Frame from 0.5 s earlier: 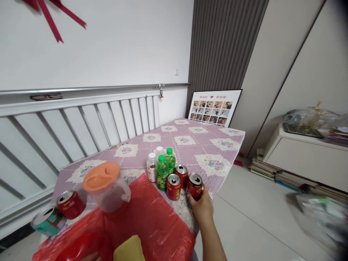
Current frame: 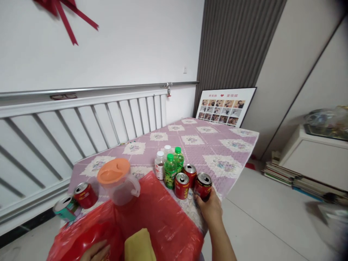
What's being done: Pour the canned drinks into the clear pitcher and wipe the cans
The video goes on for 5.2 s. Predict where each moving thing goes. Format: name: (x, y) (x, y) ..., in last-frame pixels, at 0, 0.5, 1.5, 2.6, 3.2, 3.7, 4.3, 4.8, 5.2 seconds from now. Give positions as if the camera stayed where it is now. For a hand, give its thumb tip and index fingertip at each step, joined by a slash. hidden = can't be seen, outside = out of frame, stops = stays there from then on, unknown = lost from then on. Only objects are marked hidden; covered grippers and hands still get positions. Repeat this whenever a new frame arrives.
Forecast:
red can with silver top: (86, 195) (86, 195) (87, 193) (83, 235) (85, 252) (84, 254) (86, 251) (84, 246) (85, 249)
right hand: (197, 193)/(208, 184) (201, 197)/(207, 192) (170, 204)/(170, 202) stops

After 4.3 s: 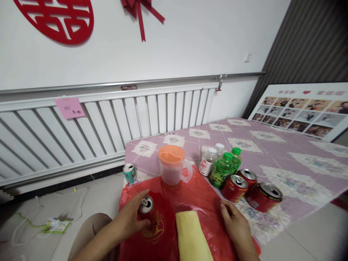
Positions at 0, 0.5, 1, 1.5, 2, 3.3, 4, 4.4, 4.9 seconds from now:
red can with silver top: (147, 211) (143, 206) (144, 207) (146, 208) (148, 207) (146, 205) stops
clear pitcher with orange lid: (172, 165) (172, 165) (172, 165) (172, 165) (171, 165) (179, 184) (169, 189) (165, 189) (165, 190)
left hand: (145, 222)/(148, 190) (144, 216)/(143, 187) stops
right hand: (221, 205)/(219, 202) (221, 204)/(219, 203) (221, 204)/(220, 203) (210, 193)/(209, 194) (187, 161)/(184, 170) (185, 162)/(197, 176) (168, 172)/(178, 180) (162, 173)/(175, 180) (164, 175)/(175, 179)

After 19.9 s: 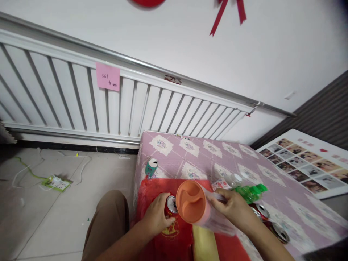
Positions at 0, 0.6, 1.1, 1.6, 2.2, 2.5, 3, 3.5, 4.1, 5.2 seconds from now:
clear pitcher with orange lid: (202, 207) (202, 209) (208, 203) (202, 176) (189, 171) stops
folded yellow towel: (206, 244) (206, 244) (206, 244) (206, 244) (206, 244) (206, 244) (210, 251) outside (214, 259) (189, 246)
right hand: (209, 196)/(220, 205) (210, 198)/(220, 207) (223, 192)/(229, 201) (229, 175)/(225, 186) (206, 174)/(203, 182) (207, 182)/(204, 182) (209, 245)/(212, 237) (218, 256)/(216, 247) (215, 236)/(206, 225) (190, 228)/(193, 213)

